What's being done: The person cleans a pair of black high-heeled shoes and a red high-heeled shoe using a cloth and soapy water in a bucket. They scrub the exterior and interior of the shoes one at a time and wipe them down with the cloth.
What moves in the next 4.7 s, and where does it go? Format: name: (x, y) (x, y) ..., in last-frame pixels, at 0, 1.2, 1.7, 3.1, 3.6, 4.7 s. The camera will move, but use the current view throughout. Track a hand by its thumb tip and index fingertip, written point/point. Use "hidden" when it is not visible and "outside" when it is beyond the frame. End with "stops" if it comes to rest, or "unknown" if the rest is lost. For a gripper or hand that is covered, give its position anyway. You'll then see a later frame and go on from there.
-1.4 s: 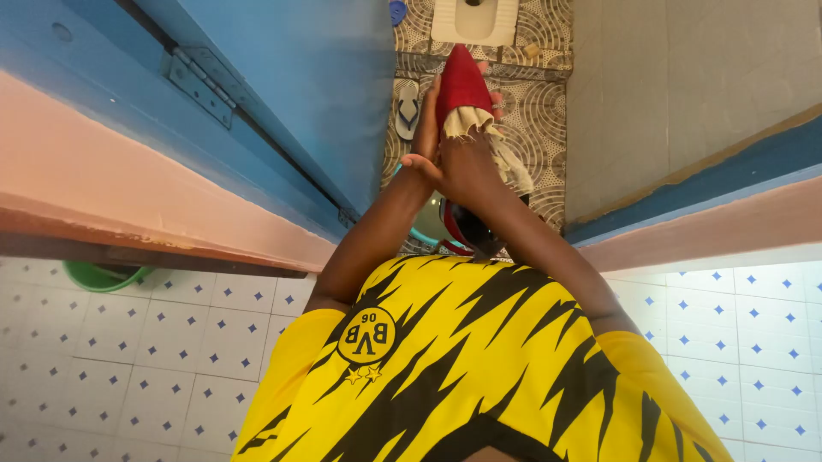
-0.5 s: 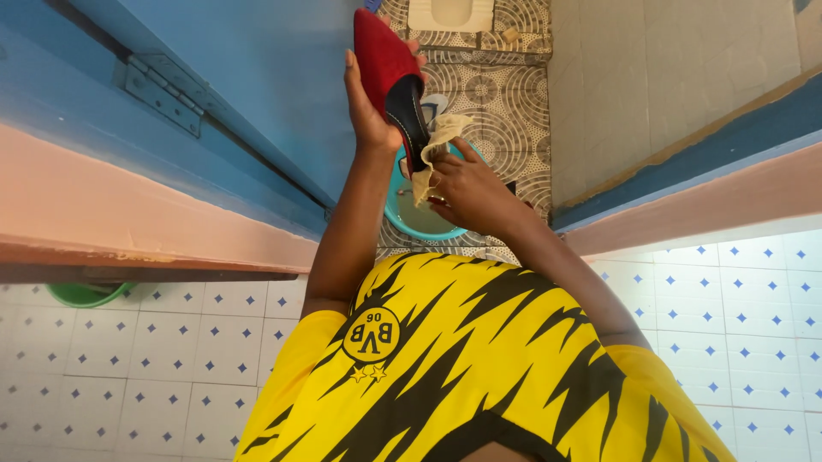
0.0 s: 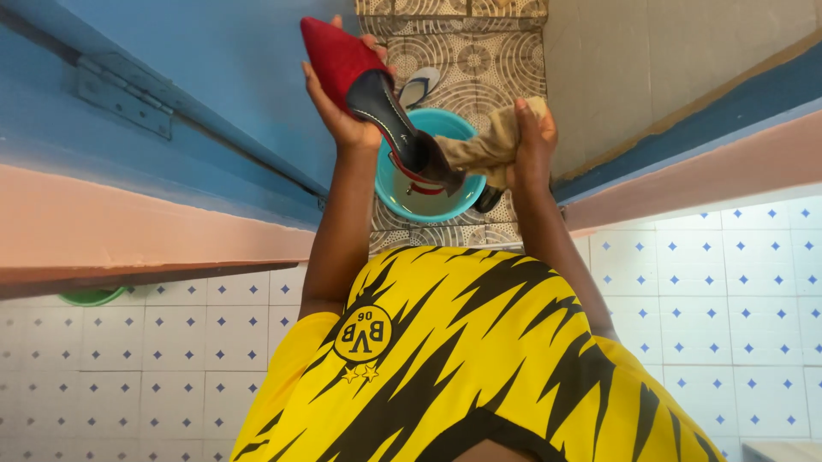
red pointed high-heeled shoe: (374, 103) (556, 205) (544, 171) stops
beige cloth: (498, 141) (570, 237) (540, 194) (509, 193) (455, 167) (436, 158)
black pointed shoe with a bow: hidden (486, 168) (486, 168) (473, 176) (407, 165) (411, 185)
left hand: (303, 64)/(337, 21) (550, 225)/(539, 228) (526, 205)/(517, 207) (465, 152)/(474, 156) (372, 150)/(399, 139) (377, 171)/(405, 165)
right hand: (521, 103)/(510, 102) (570, 208)/(565, 217) (557, 174)/(553, 177) (481, 208)/(479, 193) (467, 135)/(462, 134) (438, 152)/(432, 150)

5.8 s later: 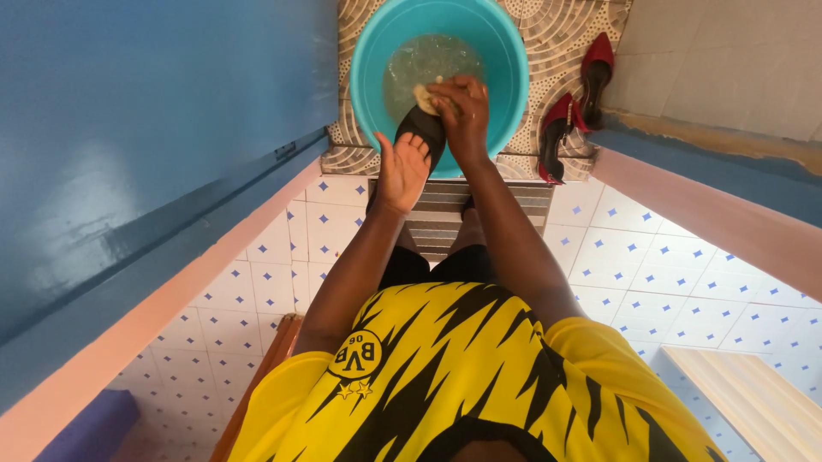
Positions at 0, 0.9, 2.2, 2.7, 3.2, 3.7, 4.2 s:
beige cloth: (426, 98) (457, 93) (479, 172) (438, 212) (466, 160) (446, 203) (472, 210)
black pointed shoe with a bow: (421, 139) (443, 157) (448, 169) (425, 131) (450, 160) (429, 136) (430, 155)
left hand: (376, 137)/(430, 129) (374, 148)/(437, 127) (385, 172)/(459, 134) (344, 128)/(401, 105) (368, 148)/(430, 122) (336, 121)/(401, 126) (444, 175)/(449, 176)
right hand: (434, 104)/(432, 87) (466, 99)/(459, 84) (472, 164)/(473, 161) (433, 226)/(436, 219) (477, 161)/(480, 149) (464, 196)/(460, 184) (468, 219)/(473, 203)

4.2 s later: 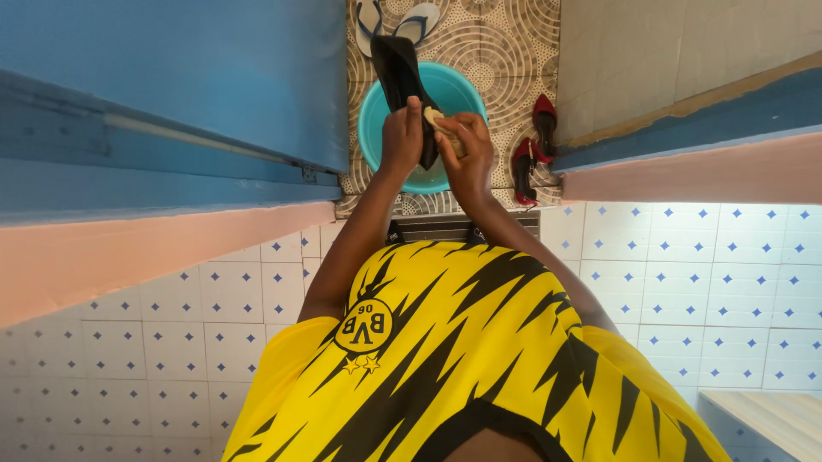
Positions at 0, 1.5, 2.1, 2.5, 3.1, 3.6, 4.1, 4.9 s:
beige cloth: (441, 127) (448, 117) (455, 122) (459, 125) (433, 27) (417, 90) (431, 102) (424, 104)
black pointed shoe with a bow: (406, 98) (423, 86) (457, 98) (426, 112) (453, 145) (433, 134) (428, 118) (416, 74)
left hand: (416, 99)/(425, 128) (431, 98)/(435, 130) (436, 119)/(450, 133) (397, 50)/(418, 47) (434, 71)/(460, 71) (406, 77)/(430, 78) (378, 68)/(391, 54) (375, 34)/(412, 28)
right hand: (439, 135)/(441, 121) (442, 144)/(442, 116) (476, 116)/(472, 104) (455, 140)/(460, 114) (441, 36)/(436, 13) (429, 124)/(417, 104) (453, 124)/(443, 96) (424, 130)/(417, 104)

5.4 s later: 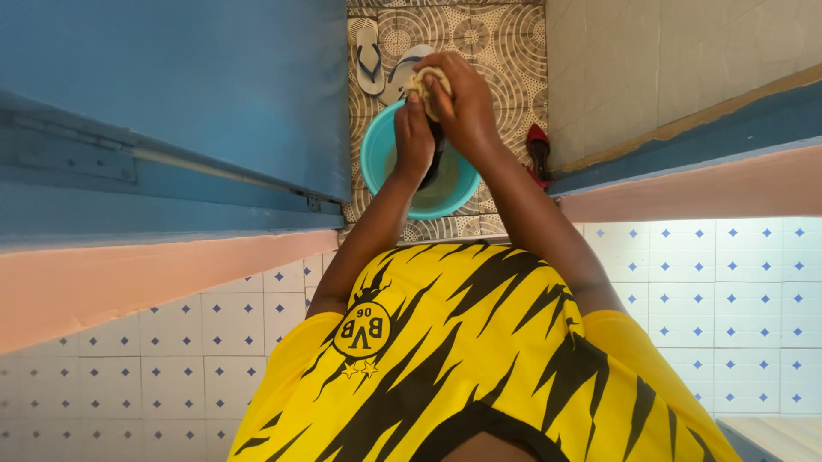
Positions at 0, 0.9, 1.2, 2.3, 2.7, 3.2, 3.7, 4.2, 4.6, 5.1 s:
beige cloth: (428, 89) (431, 115) (426, 133) (441, 97) (465, 133) (426, 137) (444, 181) (445, 145) (486, 109) (407, 142)
black pointed shoe with a bow: (433, 141) (439, 146) (424, 124) (403, 133) (422, 124) (417, 106) (411, 101) (403, 95) (400, 80) (376, 85)
left hand: (414, 97)/(438, 109) (410, 116)/(440, 129) (390, 103)/(420, 117) (403, 98)/(427, 106) (378, 84)/(401, 77) (388, 74)/(406, 73) (464, 163)/(436, 161) (409, 95)/(377, 62) (405, 94)/(378, 53) (380, 93)/(352, 58)
right hand: (427, 74)/(420, 66) (423, 116)/(430, 98) (428, 146)/(429, 133) (434, 96)/(440, 79) (453, 125)/(468, 116) (426, 147)/(433, 129) (475, 127)/(441, 131) (427, 163)/(440, 125) (465, 114)/(487, 87) (409, 161)/(403, 144)

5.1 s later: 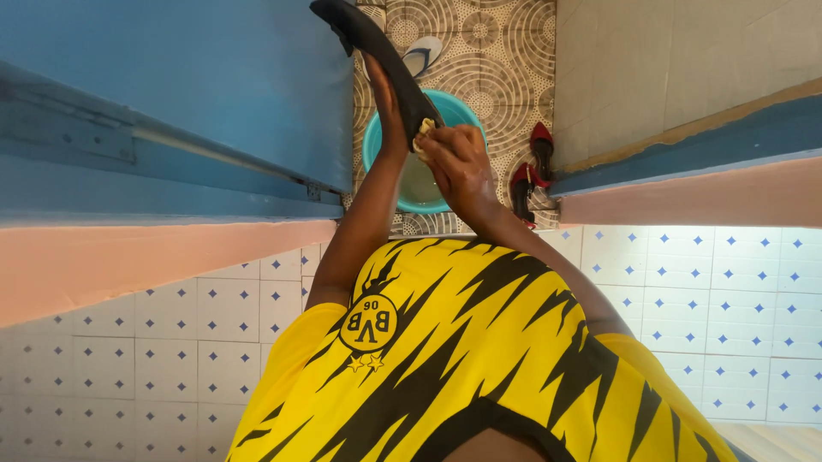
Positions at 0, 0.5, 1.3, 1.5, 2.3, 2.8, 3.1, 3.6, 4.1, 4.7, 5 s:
beige cloth: (425, 136) (402, 117) hidden hidden (410, 106) (425, 124) (400, 104) (404, 110) (399, 112) (403, 111) (423, 67)
black pointed shoe with a bow: (393, 74) (394, 78) (386, 120) (388, 111) (397, 125) (396, 134) (400, 124) (402, 109) (403, 88) (411, 87) (416, 95)
left hand: (397, 84)/(370, 46) (400, 81)/(385, 59) (384, 108)/(395, 98) (384, 101)/(394, 93) (399, 100)/(409, 95) (398, 118)/(408, 112) (394, 113)/(407, 102) (402, 95)/(414, 83) (403, 73)/(416, 59) (412, 69)/(427, 54) (416, 64)/(432, 48)
right hand: (425, 155)/(421, 138) (408, 142)/(400, 126) (446, 132)/(450, 133) (435, 140)/(436, 145) (406, 106)/(407, 103) (429, 111)/(425, 112) (405, 111)/(406, 100) (407, 122)/(405, 103) (403, 129)/(396, 110) (408, 127)/(400, 110) (424, 72)/(421, 52)

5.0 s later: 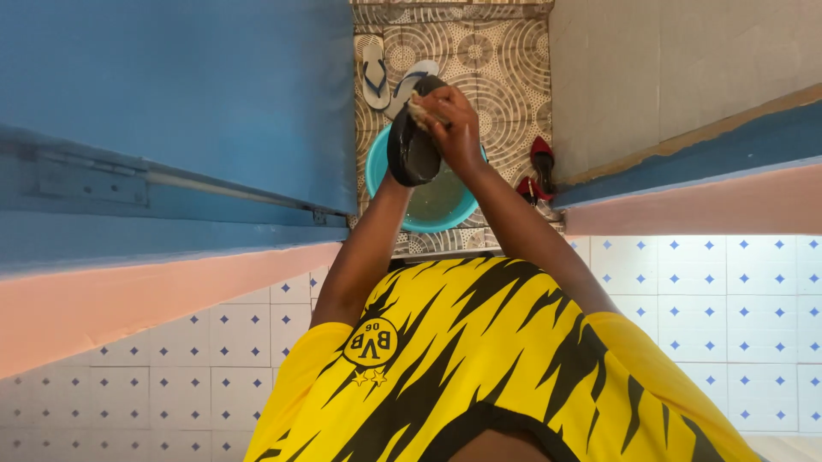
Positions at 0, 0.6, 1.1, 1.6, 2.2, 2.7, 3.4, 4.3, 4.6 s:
beige cloth: (420, 110) (473, 114) (452, 128) (442, 134) (451, 135) (450, 139) hidden (440, 134) (468, 139)
black pointed shoe with a bow: (415, 135) (399, 139) (397, 140) (402, 141) (411, 130) (427, 131) (412, 130) (407, 117) (392, 130)
left hand: (413, 106)/(429, 90) (392, 126)/(403, 98) (386, 125)/(397, 99) (390, 127)/(399, 100) (416, 129)/(418, 102) (432, 135)/(424, 104) (421, 144)/(409, 113) (411, 142)/(402, 113) (361, 129)/(374, 119)
right hand: (421, 115)/(417, 97) (497, 94)/(462, 96) (457, 105)/(445, 99) (461, 97)/(439, 117) (455, 108)/(448, 111) (455, 111)/(449, 107) (442, 103)/(445, 124) (448, 126)/(437, 111) (477, 128)/(471, 112)

